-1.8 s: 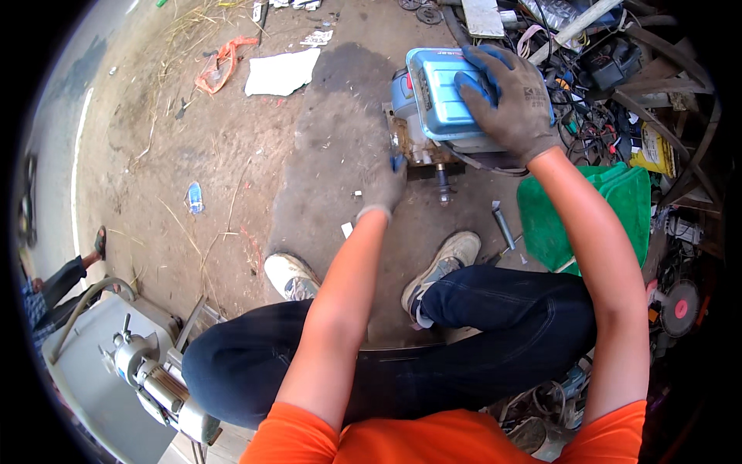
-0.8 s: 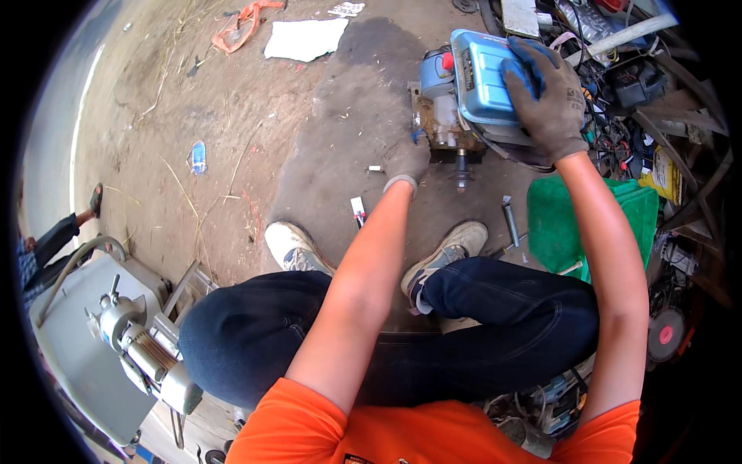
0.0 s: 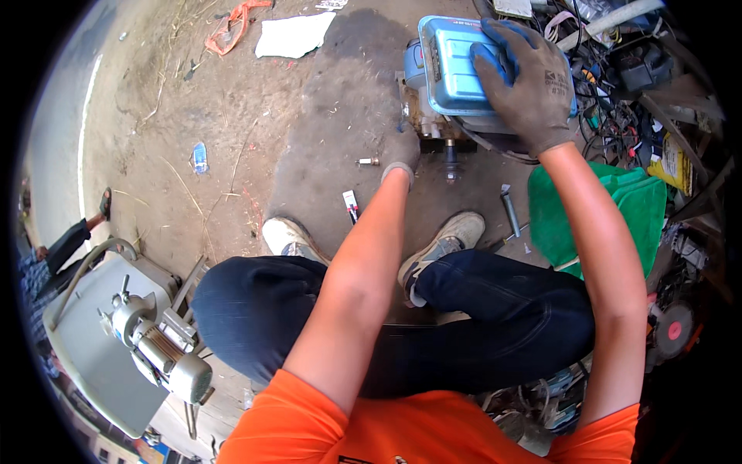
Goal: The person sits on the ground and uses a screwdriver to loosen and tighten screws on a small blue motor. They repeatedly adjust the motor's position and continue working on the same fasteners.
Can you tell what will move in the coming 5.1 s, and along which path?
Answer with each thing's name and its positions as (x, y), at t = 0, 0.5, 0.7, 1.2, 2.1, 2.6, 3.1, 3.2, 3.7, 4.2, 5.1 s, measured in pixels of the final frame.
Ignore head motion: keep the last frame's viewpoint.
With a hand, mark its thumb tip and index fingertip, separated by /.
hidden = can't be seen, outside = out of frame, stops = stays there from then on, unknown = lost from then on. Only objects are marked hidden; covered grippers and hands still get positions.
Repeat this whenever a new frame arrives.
oil filler cap with dipstick: hidden (414, 131) (416, 130) (408, 129) (410, 130) (410, 128) (410, 131) (409, 131) (409, 130) (406, 127) (400, 150)
left hand: (407, 122)/(400, 133) (409, 135)/(401, 127) (412, 131)/(406, 133) (409, 128)/(402, 140) (409, 131)/(407, 135) (412, 132)/(405, 123) (409, 136)/(403, 121) (408, 134)/(402, 121) (408, 136)/(403, 121) (404, 131)/(405, 129) (394, 155)/(397, 151)
right hand: (477, 60)/(492, 30) (486, 57)/(495, 27) (488, 56)/(497, 27) (489, 57)/(499, 32) (492, 60)/(502, 35) (491, 57)/(501, 34) (491, 57)/(502, 34) (491, 57)/(503, 34) (491, 57)/(502, 34) (491, 55)/(503, 34) (557, 63)/(554, 41)

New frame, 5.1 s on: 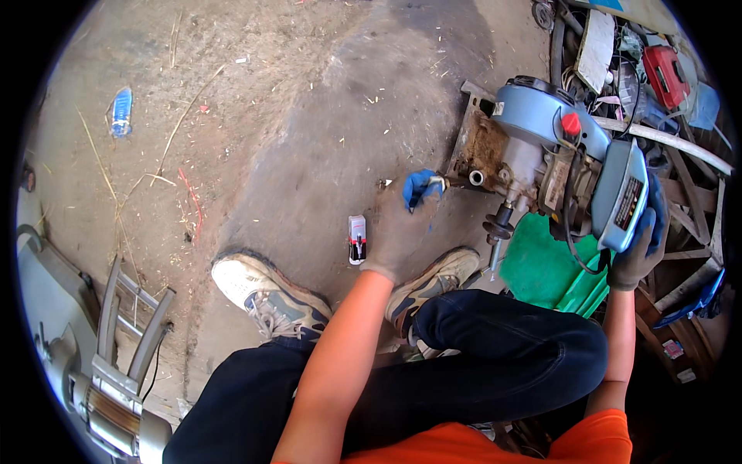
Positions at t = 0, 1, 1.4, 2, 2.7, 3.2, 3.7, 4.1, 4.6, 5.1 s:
small blue engine: (551, 157) (574, 178) (591, 197) (596, 203) (599, 206) (596, 203) (596, 199) (595, 197) (596, 202) (601, 211)
oil filler cap with dipstick: (442, 183) (444, 169) (448, 164) (451, 161) (453, 161) (448, 158) (439, 153) (439, 153) (458, 166) (485, 183)
left hand: (435, 189)/(433, 180) (444, 175)/(438, 167) (450, 169)/(440, 159) (453, 165)/(444, 154) (450, 162)/(444, 155) (441, 155)/(442, 148) (433, 153)/(438, 146) (429, 150)/(433, 146) (438, 157)/(438, 152) (450, 156)/(440, 159)
right hand: (649, 214)/(651, 185) (631, 198)/(644, 179) (624, 195)/(642, 173) (623, 189)/(640, 168) (623, 185)/(637, 166) (623, 181)/(636, 161) (621, 180)/(635, 160) (621, 180)/(634, 159) (622, 181)/(634, 162) (628, 189)/(645, 176)

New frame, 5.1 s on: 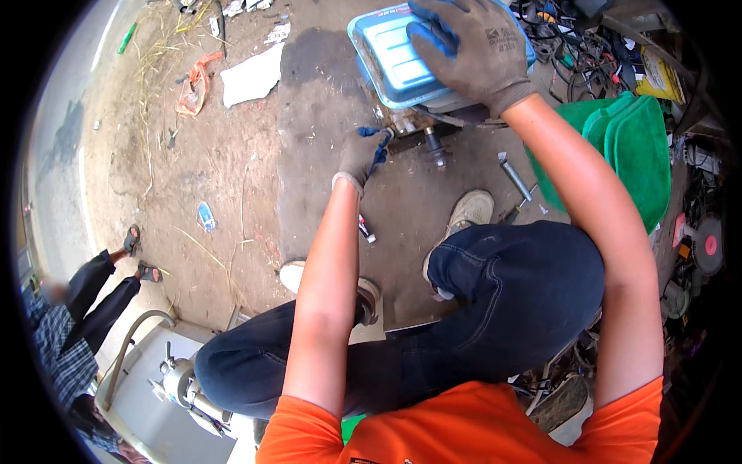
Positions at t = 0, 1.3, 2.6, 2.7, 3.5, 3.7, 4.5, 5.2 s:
small blue engine: (422, 75) (419, 68) (422, 62) (416, 60) (373, 94) (381, 96) (378, 94) (403, 78)
small spark plug box: (366, 230) (350, 179) (363, 1) stops
left hand: (387, 131)/(385, 138) (345, 182)/(343, 176) (359, 7)/outside (355, 5)/outside (373, 35)/outside (382, 37)/outside (386, 32)/outside (395, 49)/outside
right hand: (422, 34)/(425, 6) (420, 43)/(422, 12) (455, 30)/(468, 6) (453, 36)/(467, 8) (488, 109)/(478, 103) (454, 129)/(452, 115) (381, 172)/(381, 149) (430, 160)/(412, 140)

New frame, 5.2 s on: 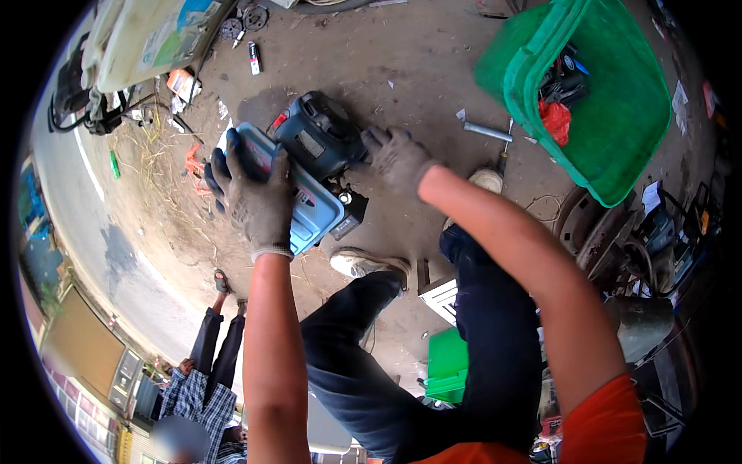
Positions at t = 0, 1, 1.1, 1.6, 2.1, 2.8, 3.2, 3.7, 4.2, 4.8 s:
small blue engine: (304, 168) (300, 165) (302, 163) (303, 162) (300, 159) (301, 161) (287, 162) (299, 160) (298, 164) (295, 156)
black starter cord handle: (369, 148) (408, 186) (381, 161) (366, 148) (370, 177) (352, 160) (351, 154) (350, 145) (428, 225) (424, 215)
left hand: (283, 153)/(230, 133) (281, 159)/(225, 147) (276, 157)/(221, 144) (260, 154)/(214, 138) (273, 161)/(222, 144) (263, 156)/(214, 142) (246, 151)/(203, 138) (260, 154)/(214, 140) (287, 165)/(229, 150) (301, 159)/(243, 142)
right hand: (382, 173)/(362, 160) (394, 190)/(398, 196) (366, 174)/(368, 172) (353, 161)/(365, 137) (365, 173)/(366, 167) (349, 193)/(346, 189) (365, 177)/(368, 165) (344, 152)/(348, 153) (408, 213)/(411, 229) (407, 215)/(418, 230)

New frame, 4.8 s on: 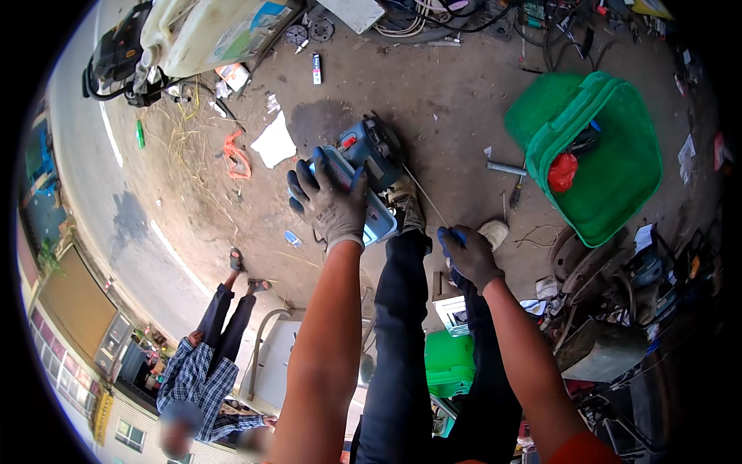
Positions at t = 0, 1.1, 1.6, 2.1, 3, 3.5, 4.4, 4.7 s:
black starter cord handle: (452, 235) (411, 170) (612, 453) (530, 307) (608, 462) (533, 314) (409, 178) (409, 178)
right hand: (440, 234)/(444, 245) (405, 169)/(409, 176) (580, 432)/(575, 429) (530, 314)/(525, 311) (539, 386)/(533, 386) (543, 328)/(536, 323) (401, 205)/(404, 201) (389, 198)/(393, 197)

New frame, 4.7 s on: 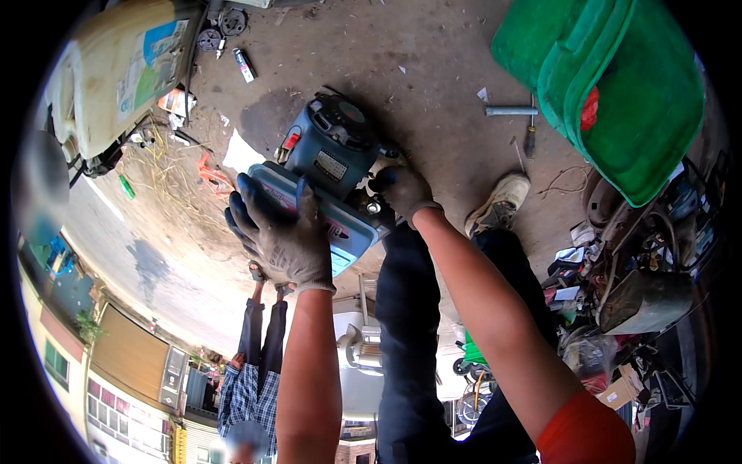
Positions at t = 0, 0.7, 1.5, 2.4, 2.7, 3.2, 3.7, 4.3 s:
black starter cord handle: (390, 152) (376, 148) hidden (387, 154) (387, 154) (384, 145) (456, 252) (587, 305)
left hand: (306, 185)/(240, 181) (303, 182)/(236, 177) (315, 175)/(253, 170) (315, 180)/(244, 175) (317, 182)/(245, 177) (319, 181)/(248, 176) (316, 178)/(253, 171) (322, 181)/(259, 173)
right hand: (375, 183)/(382, 179) (365, 153)/(374, 139) (636, 408)/(634, 405) (380, 233)/(382, 239) (364, 248)/(368, 237) (384, 143)/(382, 139) (453, 228)/(461, 240) (586, 297)/(579, 296)

